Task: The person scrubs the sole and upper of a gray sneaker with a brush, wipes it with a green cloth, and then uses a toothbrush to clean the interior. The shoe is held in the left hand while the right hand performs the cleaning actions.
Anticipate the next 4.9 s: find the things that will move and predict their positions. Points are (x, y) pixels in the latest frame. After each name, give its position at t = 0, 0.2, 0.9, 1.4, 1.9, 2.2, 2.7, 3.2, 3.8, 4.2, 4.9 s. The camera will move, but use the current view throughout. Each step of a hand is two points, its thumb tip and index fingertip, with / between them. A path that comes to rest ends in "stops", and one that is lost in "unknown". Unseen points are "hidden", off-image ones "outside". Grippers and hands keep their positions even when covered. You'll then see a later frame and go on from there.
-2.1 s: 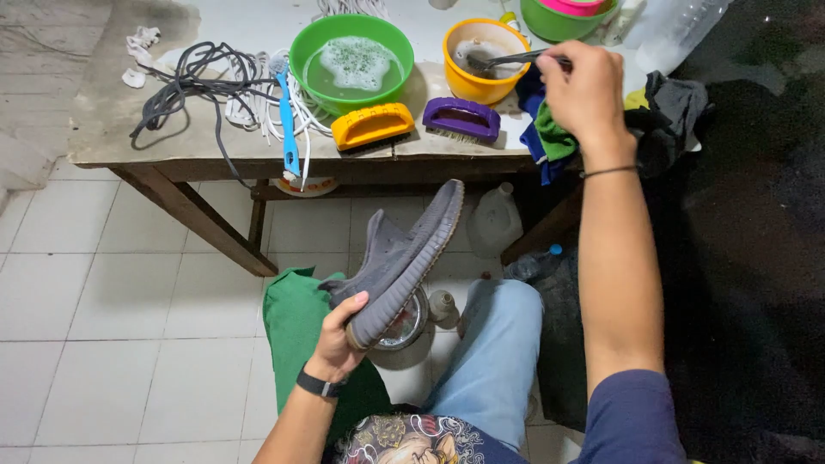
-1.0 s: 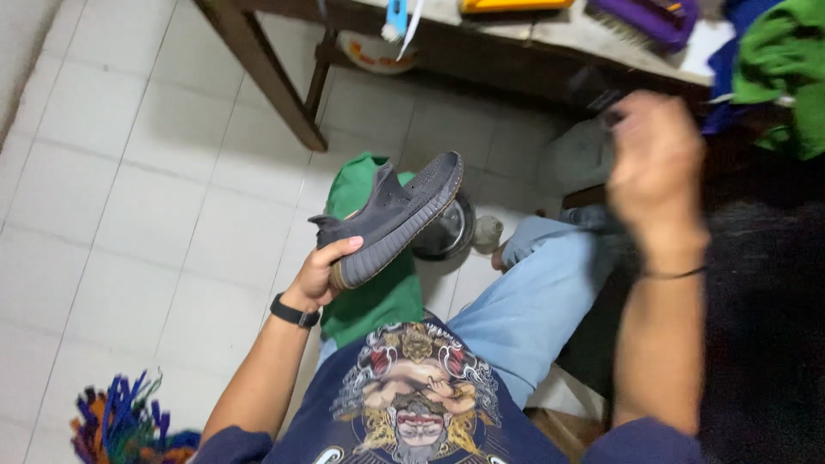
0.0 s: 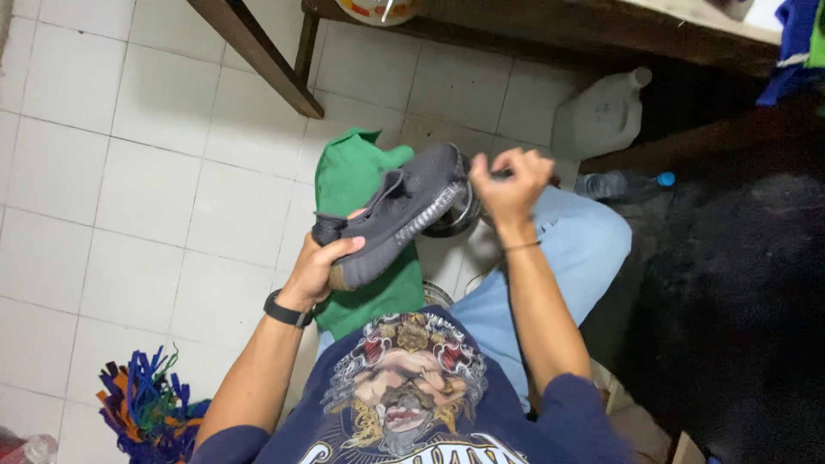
gray knit sneaker: (393, 217) (388, 217) (389, 217) (399, 217) (410, 212) (409, 214) (413, 209) (417, 210) (408, 208) (406, 207) (403, 200)
black toothbrush: (503, 175) (504, 158) (489, 162) (474, 202) (471, 219) (457, 236) (474, 234) (474, 242) (456, 252) (460, 240) (431, 259)
left hand: (365, 238)/(366, 212) (359, 240)/(362, 213) (360, 237)/(362, 210) (376, 228)/(375, 222) (392, 231)/(389, 219) (399, 232)/(390, 230) (400, 235)/(394, 222) (402, 238)/(393, 219) (401, 224)/(393, 225) (390, 224)/(384, 229) (375, 222)/(385, 227)
right hand: (478, 158)/(496, 175) (482, 144)/(500, 158) (466, 147)/(486, 163) (448, 194)/(469, 202) (450, 202)/(467, 219) (433, 222)/(449, 238) (455, 218)/(475, 234) (459, 226)/(477, 242) (437, 235)/(449, 251) (444, 222)/(454, 241) (407, 240)/(428, 258)

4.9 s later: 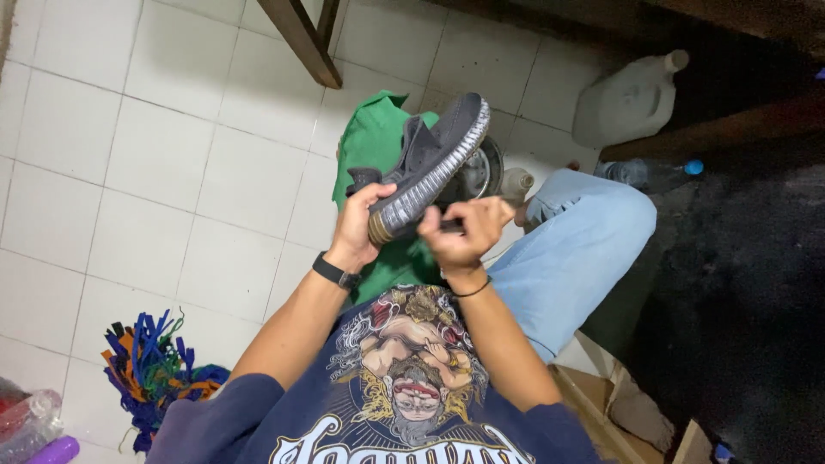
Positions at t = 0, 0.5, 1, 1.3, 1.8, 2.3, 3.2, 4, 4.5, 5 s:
gray knit sneaker: (425, 164) (421, 163) (409, 182) (402, 176) (403, 179) (428, 170) (523, 163) (462, 208) (488, 212) (466, 228)
black toothbrush: (451, 226) (474, 200) (520, 149) (520, 134) (509, 140) (800, 27) hidden hidden hidden hidden
bright green cloth: outside outside outside outside outside outside outside (539, 132) (568, 136) (531, 157)
left hand: (395, 184)/(404, 192) (390, 183)/(402, 191) (380, 189)/(379, 182) (367, 191)/(372, 175) (368, 193)/(369, 181) (377, 191)/(395, 168) (477, 166)/(492, 163) (459, 196)/(462, 180) (447, 223)/(458, 200) (451, 218)/(460, 199)
right hand: (428, 203)/(448, 224) (461, 175)/(467, 199) (505, 129)/(521, 152) (500, 115)/(516, 133) (489, 122)/(504, 140) outside/(808, 36) outside (489, 219)/(483, 205) (585, 169)/(593, 145) (547, 199)/(554, 186)

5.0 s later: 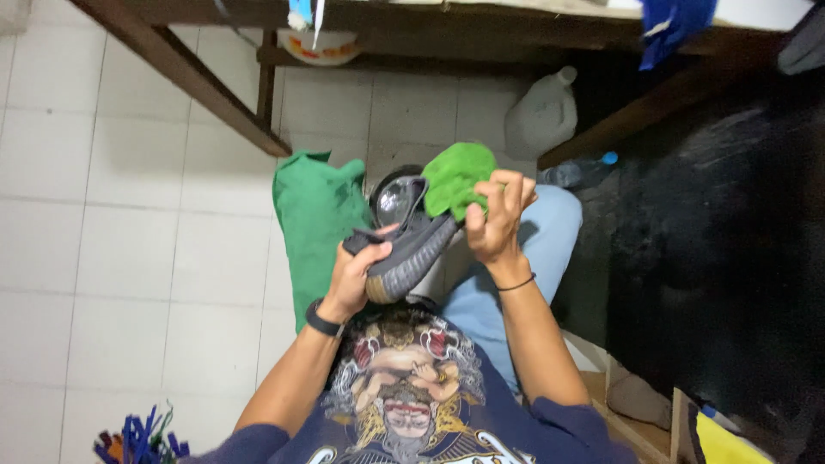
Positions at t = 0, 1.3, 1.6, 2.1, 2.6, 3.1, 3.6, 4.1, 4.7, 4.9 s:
gray knit sneaker: (409, 251) (397, 253) (389, 213) (422, 246) (439, 192) (466, 180) (452, 175) (414, 194) (351, 240) (348, 239)
black toothbrush: hidden hidden hidden hidden hidden outside outside (508, 42) (400, 202) (409, 179)
bright green cloth: (458, 179) (434, 213) (475, 213) (480, 231) (657, 136) (670, 50) stops
left hand: (392, 245)/(398, 227) (395, 237)/(398, 231) (358, 216)/(364, 220) (413, 268)/(407, 201) (439, 192)/(445, 186) (462, 162)/(485, 185) (446, 155)/(471, 178) (406, 176)/(432, 207) (352, 217)/(355, 237) (354, 212)/(358, 231)
right hand: (472, 211)/(479, 199) (465, 220)/(471, 212) (429, 275)/(495, 209) (449, 221)/(444, 203) (752, 125)/(793, 90) outside outside outside (372, 202)/(401, 203) (388, 169)/(405, 181)

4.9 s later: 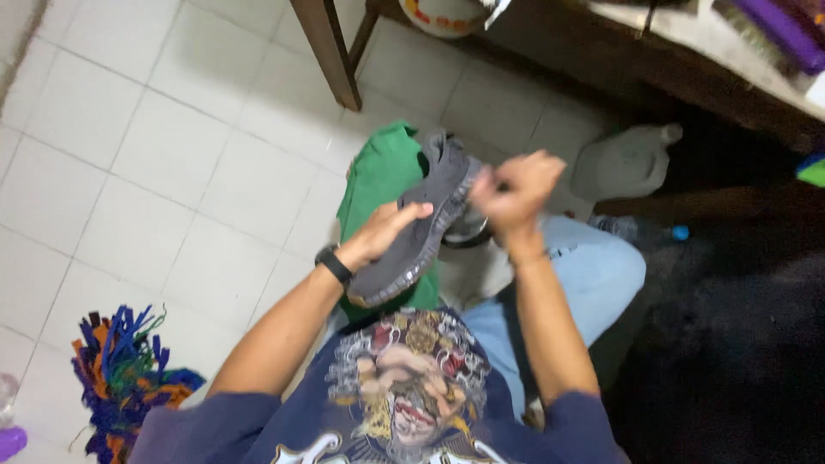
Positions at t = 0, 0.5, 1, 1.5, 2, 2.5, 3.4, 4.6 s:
gray knit sneaker: (418, 224) (428, 221) (433, 221) (436, 220) (438, 225) (431, 232) (424, 230) (411, 213)
black toothbrush: (500, 187) (489, 220) (502, 250) (503, 263) (494, 266) (491, 224) (509, 180) (516, 171)
left hand: (437, 202)/(428, 219) (435, 208)/(430, 213) (447, 206)/(435, 207) (451, 206)/(434, 191) (449, 211)/(432, 188) (444, 215)/(433, 199) (447, 213)/(438, 212) (414, 197)/(407, 209)
right hand: (482, 169)/(496, 187) (464, 209)/(484, 221) (483, 233)/(504, 249) (483, 247)/(506, 264) (478, 245)/(496, 266) (476, 208)/(491, 226) (486, 164)/(509, 180) (502, 151)/(513, 171)

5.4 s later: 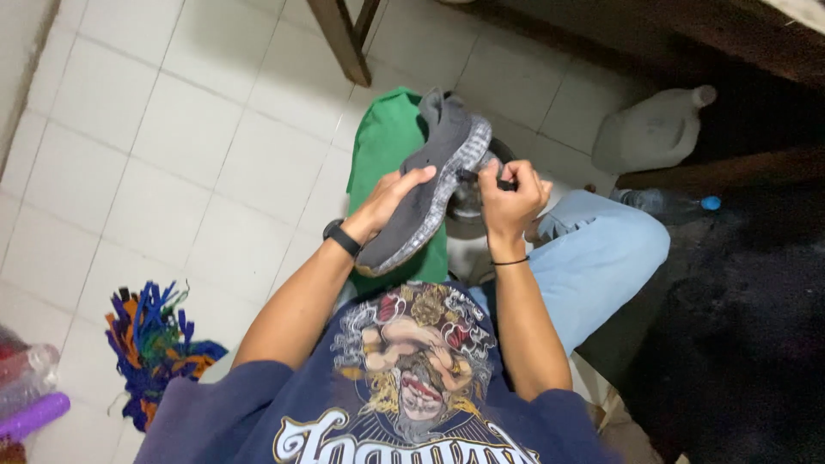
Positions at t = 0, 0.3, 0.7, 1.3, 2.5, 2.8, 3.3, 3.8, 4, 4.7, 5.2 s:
gray knit sneaker: (427, 187) (435, 184) (440, 189) (441, 189) (428, 196) (430, 199) (428, 199) (442, 198) (465, 204) (598, 187) (577, 226)
black toothbrush: (504, 183) (495, 210) (482, 238) (500, 250) (500, 176) (510, 161) (527, 130) (534, 158) (643, 133) outside hidden
bright green cloth: outside outside outside outside outside outside outside outside outside outside (728, 145)
left hand: (434, 163)/(426, 182) (445, 165)/(435, 181) (456, 174)/(443, 177) (454, 176)/(441, 163) (449, 171)/(440, 185) (449, 175)/(440, 189) (453, 173)/(441, 186) (461, 176)/(449, 189) (491, 180)/(478, 192) (621, 162)/(610, 178) (632, 216)/(615, 211)
right hand: (491, 166)/(503, 183) (475, 188)/(491, 211) (462, 222)/(480, 243) (477, 235)/(499, 254) (475, 162)/(497, 178) (491, 147)/(511, 162) (507, 115)/(525, 132) (522, 142)/(535, 163) (651, 118)/(659, 132) outside (697, 156)/(706, 145)

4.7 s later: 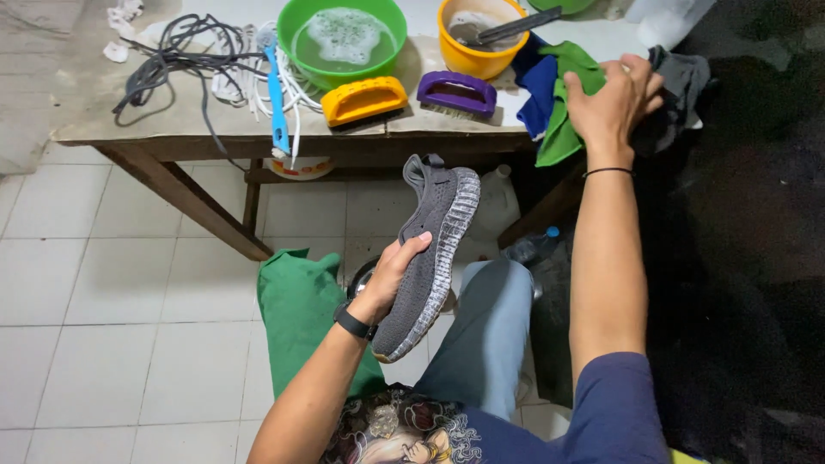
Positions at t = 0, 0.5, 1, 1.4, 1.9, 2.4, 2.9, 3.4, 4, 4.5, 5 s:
gray knit sneaker: (427, 258) (430, 289) (396, 316) (393, 310) (391, 323) (381, 329) (374, 300) (362, 300) (280, 260) (298, 271) (356, 295)
bright green cloth: (571, 101) (484, 202) (415, 257) (421, 249) (444, 237) (432, 249) (383, 312) (378, 331) (363, 311) (371, 309) (386, 261)
left hand: (427, 237)/(433, 249) (454, 266)/(452, 268) (403, 276)/(411, 275) (402, 288)/(408, 288) (398, 306)/(401, 314) (393, 311)/(393, 316) (378, 292)/(364, 269) (364, 288)/(357, 277) (311, 269)/(272, 261) (317, 278)/(295, 268) (370, 306)/(332, 278)
right hand: (569, 75)/(599, 72) (472, 215)/(478, 206) (421, 293)/(417, 273) (415, 279)/(401, 265) (454, 237)/(460, 243) (437, 238)/(445, 242) (376, 328)/(404, 338) (376, 341)/(402, 348) (363, 314)/(364, 304) (367, 313)/(371, 306) (385, 255)/(389, 254)

